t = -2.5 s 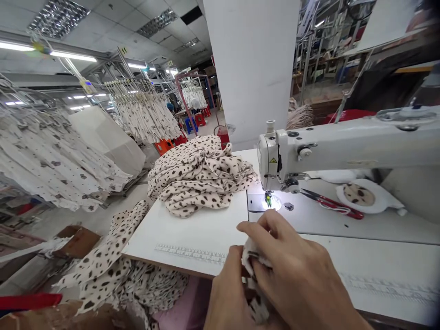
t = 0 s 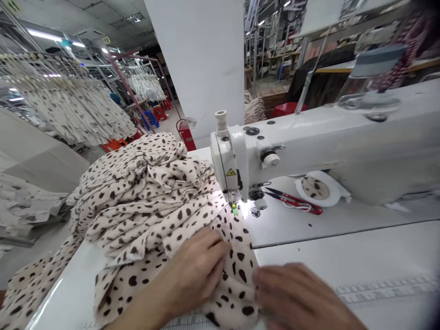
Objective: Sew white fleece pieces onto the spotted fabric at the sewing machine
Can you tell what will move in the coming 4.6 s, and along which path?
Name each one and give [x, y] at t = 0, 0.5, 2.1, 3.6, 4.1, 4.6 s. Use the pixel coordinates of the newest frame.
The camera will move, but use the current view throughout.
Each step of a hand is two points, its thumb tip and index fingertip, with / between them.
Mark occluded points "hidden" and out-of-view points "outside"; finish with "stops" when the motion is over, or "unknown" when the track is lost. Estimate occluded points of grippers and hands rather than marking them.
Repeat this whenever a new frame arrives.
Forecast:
spotted fleece garment: [192, 252] [187, 247] [172, 266] stops
white-rimmed spotted fleece ear: [318, 189] [324, 190] [209, 222] hidden hidden hidden
round white fleece piece: hidden hidden hidden [235, 250] [244, 261] [243, 257]
left hand: [219, 254]/[233, 253] [228, 254]/[252, 249] [217, 218]/[222, 214] [255, 257]/[254, 243] [260, 269]/[258, 255] [254, 258]/[262, 248]
right hand: [277, 301]/[260, 292] [329, 182]/[331, 190] unknown

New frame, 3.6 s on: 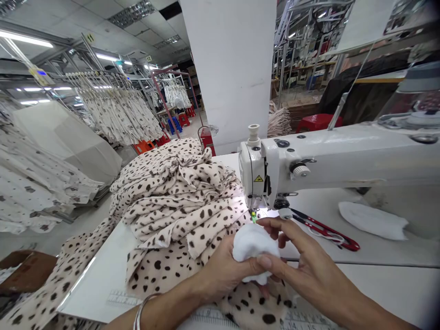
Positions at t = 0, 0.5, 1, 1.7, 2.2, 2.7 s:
round white fleece piece: [256, 251] [264, 261] [262, 258] [261, 264] [261, 262] [264, 269]
left hand: [277, 258]/[275, 249] [281, 272]/[278, 262] [275, 262]/[283, 256] [281, 286]/[278, 264] [285, 280]/[277, 259] [268, 251]/[264, 237]
right hand: [260, 257]/[257, 230] [261, 240]/[263, 248] [257, 231]/[262, 244] [255, 240]/[259, 251] [256, 237]/[261, 249] [264, 240]/[272, 249]

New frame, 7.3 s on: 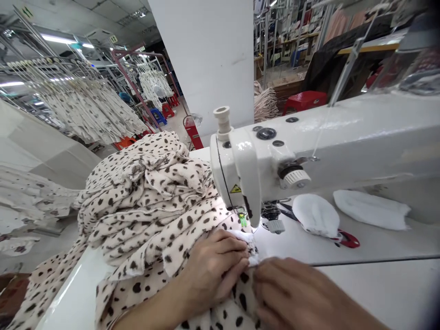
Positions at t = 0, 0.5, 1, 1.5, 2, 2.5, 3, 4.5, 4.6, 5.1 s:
spotted fleece garment: [182, 261] [182, 279] [178, 271] [177, 273] [178, 269] [179, 267] [179, 262] [179, 249] stops
white-rimmed spotted fleece ear: [241, 247] [240, 249] [241, 248] [242, 247] [243, 247] [241, 243] [238, 231] [231, 222] [229, 220] [227, 219]
red-handled thread snips: [331, 232] [324, 220] [318, 211] [313, 204] [268, 242] [272, 238] [258, 230] [260, 227] [262, 226] [259, 229]
left hand: [247, 260]/[255, 261] [246, 264]/[256, 260] [246, 263]/[259, 261] [244, 263]/[256, 263] [240, 261]/[251, 256] [241, 257]/[251, 254] [238, 244]/[248, 236] [232, 234]/[246, 233] stops
right hand: [271, 280]/[257, 282] [310, 211]/[306, 215] [339, 204]/[330, 213] [333, 212]/[325, 215] [270, 249]/[269, 249] [271, 239]/[278, 251] [264, 230]/[259, 228] [264, 227]/[279, 236] [268, 227]/[279, 236] [261, 231]/[266, 230]

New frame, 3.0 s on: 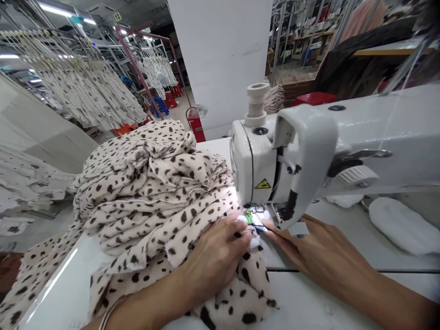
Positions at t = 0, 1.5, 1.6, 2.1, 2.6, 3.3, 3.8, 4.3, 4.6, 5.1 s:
spotted fleece garment: [182, 257] [182, 244] [181, 243] [181, 246] [184, 241] [182, 248] [183, 246] [178, 254] [181, 277] [169, 290]
white-rimmed spotted fleece ear: [246, 229] [239, 220] [237, 217] [236, 217] hidden hidden hidden hidden [231, 264] [215, 290]
red-handled thread snips: [269, 230] [269, 227] [272, 225] [269, 229] [302, 211] [320, 213] stops
left hand: [246, 243]/[257, 235] [239, 232]/[254, 232] [239, 232]/[253, 232] [241, 232]/[252, 235] [240, 229]/[246, 229] [235, 220]/[245, 226] [231, 219]/[245, 226] [228, 234]/[240, 237] [231, 252]/[244, 228] [207, 272]/[207, 276]
right hand: [278, 231]/[268, 227] [276, 228]/[288, 238] [281, 228]/[289, 237] [273, 232]/[275, 230] [299, 225]/[285, 219] [266, 281]/[244, 266] [268, 291]/[244, 271] [271, 304]/[251, 304] [276, 306]/outside [250, 282]/[242, 276]

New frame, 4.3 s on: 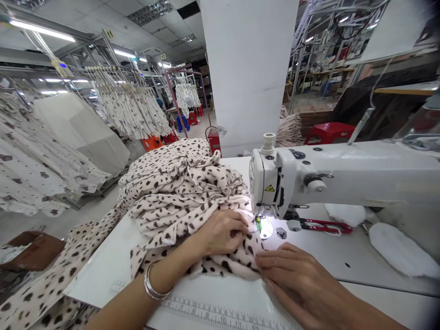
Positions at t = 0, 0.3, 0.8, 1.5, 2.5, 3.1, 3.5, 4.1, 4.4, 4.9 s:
spotted fleece garment: [203, 238] [206, 253] [200, 254] [201, 250] [213, 291] [210, 273] [222, 266] [226, 269] [226, 265] [222, 271]
white-rimmed spotted fleece ear: hidden [243, 250] [233, 256] [229, 274] [194, 218] [210, 212] [220, 206] [228, 205] stops
white-rimmed spotted fleece ear: [404, 249] [404, 249] [404, 249] [404, 249] [404, 249] [404, 249] [404, 249] [404, 249] [392, 241] [343, 251]
left hand: [242, 231]/[251, 236] [243, 245]/[255, 228] [225, 252]/[226, 251] [223, 243]/[222, 262] [201, 202]/[192, 206] [228, 245]/[244, 229] [239, 234]/[251, 224] [242, 238]/[258, 235] [241, 245]/[259, 248] [259, 247]/[265, 236]
right hand: [273, 281]/[257, 282] [276, 280]/[284, 305] [258, 261]/[251, 256] [264, 289]/[242, 283] [256, 279]/[246, 264] [253, 306]/[245, 277] [269, 294]/[257, 266] [279, 300]/[289, 326] [365, 238]/[370, 239] [323, 260]/[305, 245]

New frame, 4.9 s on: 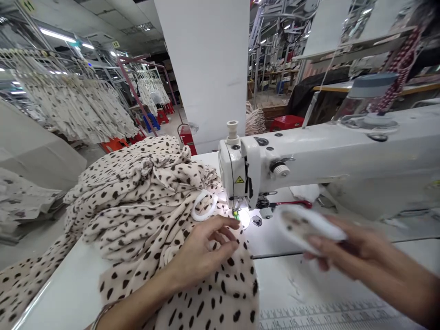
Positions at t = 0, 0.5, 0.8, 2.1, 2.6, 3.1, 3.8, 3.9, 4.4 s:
spotted fleece garment: [199, 284] [199, 284] [199, 284] [187, 289] [165, 299] [160, 309] [156, 309] [153, 311] [164, 308]
white-rimmed spotted fleece ear: [204, 205] [204, 205] [204, 205] [203, 219] [195, 228] [195, 227] [194, 233] [194, 233] hidden
white-rimmed spotted fleece ear: [308, 229] [240, 247] [241, 242] [267, 261] stops
round white fleece piece: [305, 192] [305, 192] [305, 192] hidden [197, 221] [198, 222] [192, 222] [192, 223] [195, 225]
left hand: [237, 245]/[242, 231] [242, 262]/[238, 241] [238, 260]/[234, 238] [201, 230]/[201, 204] [196, 221]/[207, 209] [195, 207]/[204, 208] [202, 227]/[202, 209] [201, 225]/[205, 210] [197, 210]/[208, 211]
right hand: [294, 243]/[278, 231] [239, 232]/[245, 258] [243, 228]/[251, 256] unknown

